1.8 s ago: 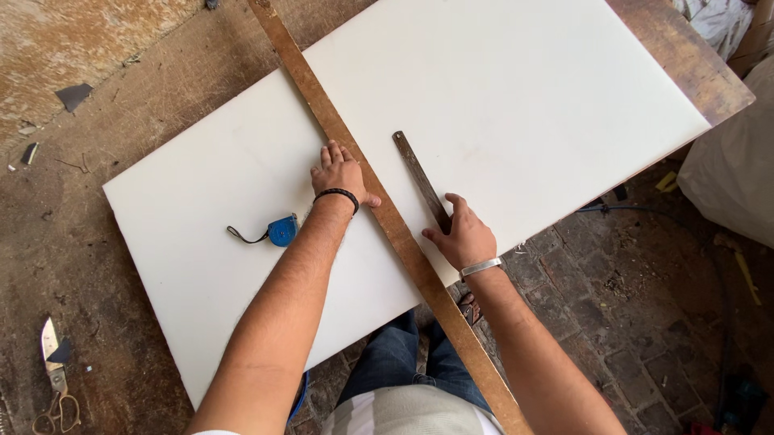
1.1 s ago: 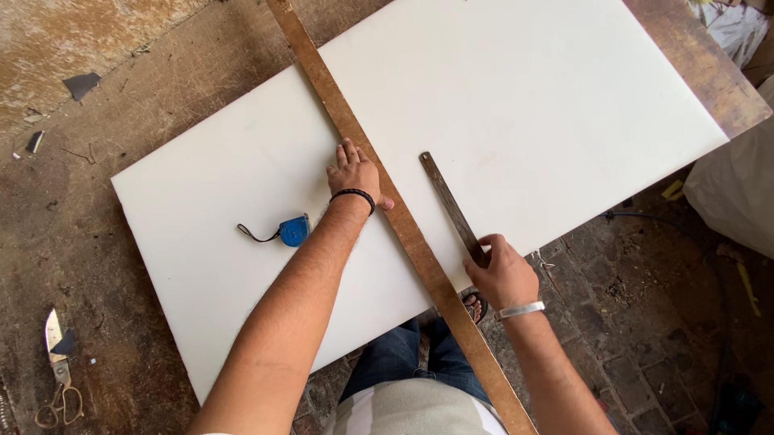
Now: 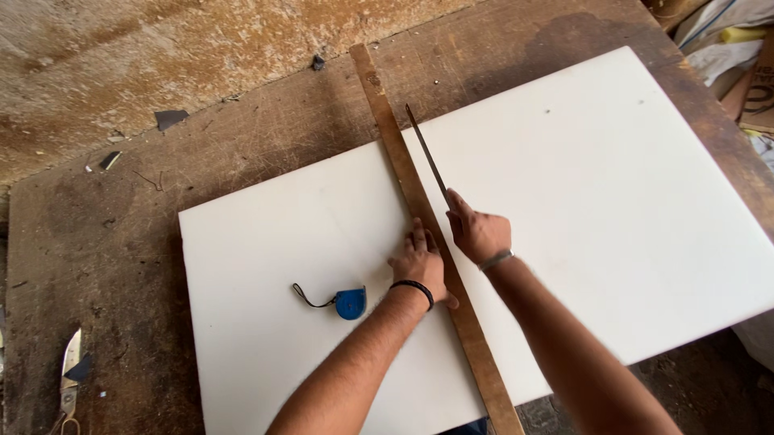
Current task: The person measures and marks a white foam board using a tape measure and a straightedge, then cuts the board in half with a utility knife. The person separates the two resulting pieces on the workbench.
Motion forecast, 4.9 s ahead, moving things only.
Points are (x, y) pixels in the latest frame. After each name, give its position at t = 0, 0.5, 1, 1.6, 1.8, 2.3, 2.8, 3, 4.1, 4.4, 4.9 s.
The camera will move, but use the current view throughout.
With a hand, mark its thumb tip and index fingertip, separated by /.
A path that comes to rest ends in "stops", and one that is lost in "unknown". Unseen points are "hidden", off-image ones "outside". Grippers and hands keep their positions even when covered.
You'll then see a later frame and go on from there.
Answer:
long wooden straightedge: (438, 254) (435, 237) (440, 259) (463, 298) (465, 305) (472, 331) (466, 310) (468, 300) (447, 262) (462, 290) (480, 332)
metal hacksaw blade: (438, 175) (414, 159) (442, 238) (484, 315) (507, 370) outside outside (511, 323) (443, 223) (499, 336) outside
left hand: (454, 310)/(426, 229) (454, 306)/(424, 226) (452, 307)/(425, 225) (471, 346)/(451, 272) (476, 354)/(451, 272) (475, 350)/(448, 269) (467, 315)/(449, 257) (465, 295)/(438, 228) (455, 292)/(432, 230) (460, 285)/(432, 216) (457, 274)/(444, 236)
right hand: (448, 214)/(449, 191) (414, 172)/(413, 153) (450, 254)/(442, 228) (489, 335)/(483, 303) (511, 392)/(506, 360) outside outside (531, 394)/(542, 363) (447, 240)/(443, 210) (509, 359)/(499, 326) outside

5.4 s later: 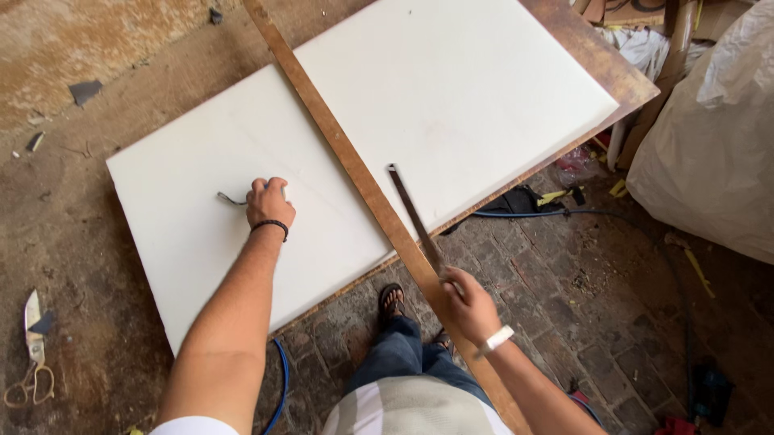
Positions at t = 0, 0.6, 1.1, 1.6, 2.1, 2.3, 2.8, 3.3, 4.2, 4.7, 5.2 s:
long wooden straightedge: (379, 205) (467, 111) (591, 79) (560, 93) (554, 40) stops
metal hacksaw blade: (421, 232) (535, 156) (662, 87) (634, 102) (524, 57) (428, 104) (343, 61) (297, 17) (370, 165) (363, 166) (511, 37)
blue tape measure: (269, 193) (343, 145) (458, 128) (448, 157) (334, 172) (274, 147) (235, 101) (212, 72) (288, 238) (360, 222) (319, 181)
white foam board: (345, 151) (345, 151) (345, 151) (345, 151) (345, 151) (345, 151) (359, 153) (354, 135) (324, 89) (319, 133) (319, 133)
left hand: (288, 204)/(285, 183) (360, 143)/(360, 146) (467, 137)/(462, 138) (452, 160)/(449, 153) (346, 168)/(343, 168) (288, 146)/(288, 143) (253, 106)/(248, 103) (234, 75)/(230, 80) (297, 223)/(292, 221) (382, 209)/(366, 200) (339, 186)/(330, 186)
right hand: (448, 288)/(448, 279) (544, 214)/(537, 214) (664, 136)/(662, 142) (645, 134)/(647, 136) (561, 96)/(555, 88) (477, 82)/(471, 87) (363, 72)/(359, 63) (333, 10)/(338, 11) (421, 167)/(415, 163) (382, 227)/(385, 228) (486, 98)/(486, 101)

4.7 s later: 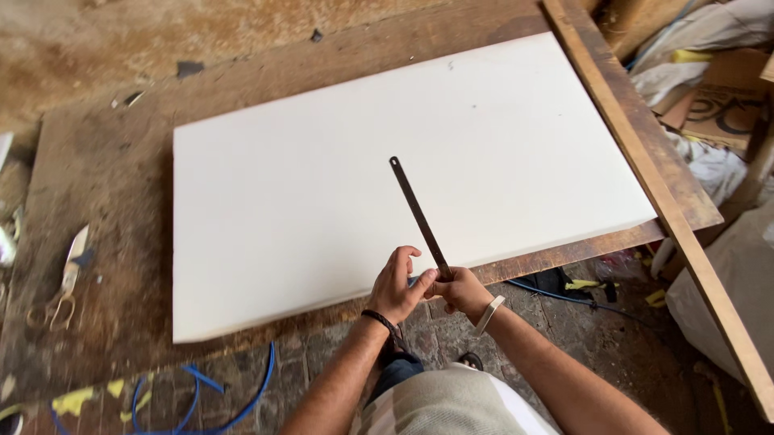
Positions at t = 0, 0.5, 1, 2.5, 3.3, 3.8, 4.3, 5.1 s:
metal hacksaw blade: (422, 221) (593, 136) hidden (425, 267) (425, 263) (429, 270) (430, 277) (422, 206)
blue tape measure: (411, 282) (374, 230) (350, 226) (373, 231) (372, 230) (376, 230) (374, 228) (347, 112)
left hand: (433, 272)/(417, 255) (392, 230)/(383, 227) (367, 224)/(364, 224) (387, 228)/(383, 230) (387, 227)/(383, 229) (388, 227)/(385, 229) (387, 227)/(384, 229) (354, 111)/(358, 114)
right hand: (425, 285)/(426, 285) (554, 185)/(553, 187) (606, 177)/(614, 181) (431, 296)/(434, 268) (432, 293)/(436, 272) (434, 295)/(438, 276) (437, 301)/(439, 286) (413, 187)/(418, 182)

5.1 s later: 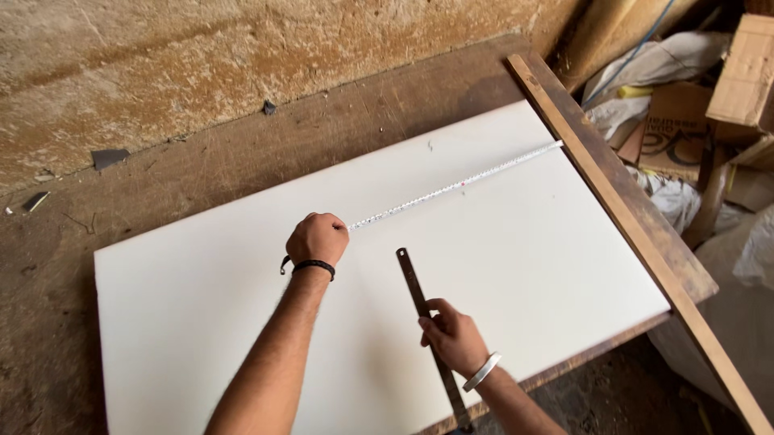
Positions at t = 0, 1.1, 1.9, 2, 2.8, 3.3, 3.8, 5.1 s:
metal hacksaw blade: (434, 341) (379, 273) (373, 275) (373, 275) (372, 285) (369, 281) (379, 281) (412, 223)
blue tape measure: (329, 230) (296, 204) (295, 203) (295, 204) (293, 205) (292, 207) (293, 209) (318, 220)
left hand: (338, 229)/(342, 231) (321, 207)/(318, 209) (321, 208)/(318, 209) (321, 208)/(318, 209) (320, 209)/(317, 211) (320, 211)/(318, 211) (321, 212)/(319, 213) (339, 220)/(338, 220)
right hand: (421, 321)/(424, 307) (370, 253)/(367, 227) (367, 252)/(363, 228) (366, 253)/(362, 227) (364, 258)/(359, 232) (365, 259)/(360, 236) (374, 267)/(379, 240) (393, 226)/(399, 216)

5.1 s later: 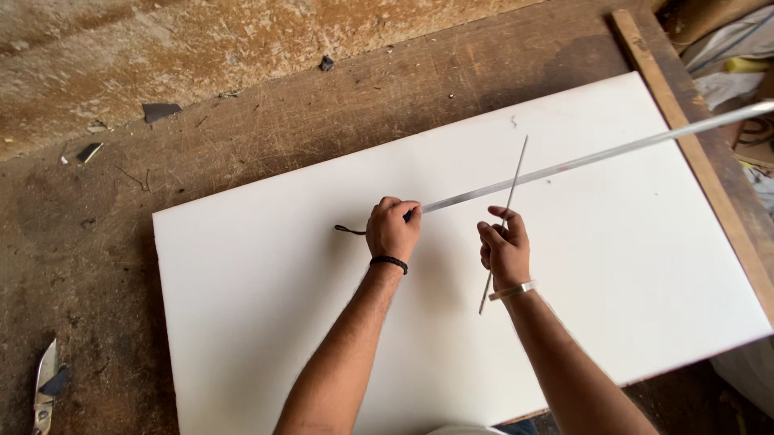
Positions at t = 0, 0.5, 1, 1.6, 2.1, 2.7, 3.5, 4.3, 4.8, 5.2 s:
long wooden straightedge: (718, 205) (718, 205) (718, 205) (654, 211) (678, 226) (471, 249) (419, 263) (428, 307) stops
metal hacksaw blade: (503, 225) (559, 309) (655, 296) (729, 278) (758, 299) (542, 353) (468, 351) (508, 410) stops
blue tape measure: (404, 216) (381, 278) (383, 312) (383, 312) (383, 312) (343, 287) (318, 279) stops
left hand: (416, 211)/(414, 210) (394, 259)/(392, 258) (448, 278)/(426, 251) (562, 308)/(552, 281) (536, 311)/(532, 292) (361, 276)/(371, 259) (439, 258)/(408, 218) (433, 252)/(404, 213) (441, 257)/(418, 219) (489, 355)/(507, 279)
right hand: (482, 226)/(487, 214) (535, 302)/(533, 293) (634, 290)/(631, 284) (699, 285)/(726, 275) (718, 311)/(749, 309) (513, 368)/(544, 362) (444, 368)/(472, 359) (490, 403)/(489, 403) (489, 404)/(487, 403) (489, 404)/(493, 404)

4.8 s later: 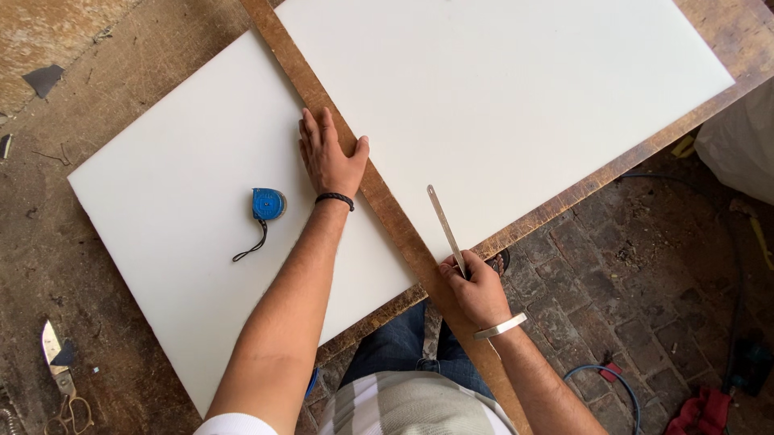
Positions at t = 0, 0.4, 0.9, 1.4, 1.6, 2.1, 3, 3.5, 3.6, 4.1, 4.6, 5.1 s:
long wooden straightedge: (382, 205) (378, 199) (381, 200) (385, 205) (385, 204) (351, 149) (336, 132) (333, 125) (331, 123) (330, 119) (333, 118) (349, 133)
metal hacksaw blade: (463, 268) (464, 266) (466, 266) (468, 263) (477, 243) (421, 160) (363, 94) (328, 26) (328, 25) (328, 48) (300, 46) (360, 130)
left hand: (371, 142)/(331, 107) (439, 223)/(439, 141) (439, 227)/(440, 143) (437, 216)/(433, 143) (403, 158)/(377, 117) (349, 115)/(300, 81) (348, 117)/(304, 83) (346, 150)/(304, 81) (345, 150)/(302, 79) (343, 151)/(301, 79) (344, 146)/(309, 84) (350, 141)/(310, 74)
right hand: (445, 267)/(446, 269) (446, 268)/(453, 268) (449, 268)/(457, 268) (451, 265)/(459, 265) (456, 242)/(468, 236) (428, 204)/(431, 190) (379, 112)/(378, 107) (318, 59)/(349, 39) (319, 59)/(348, 41) (338, 74)/(340, 55) (304, 63)/(298, 31) (365, 147)/(353, 115)

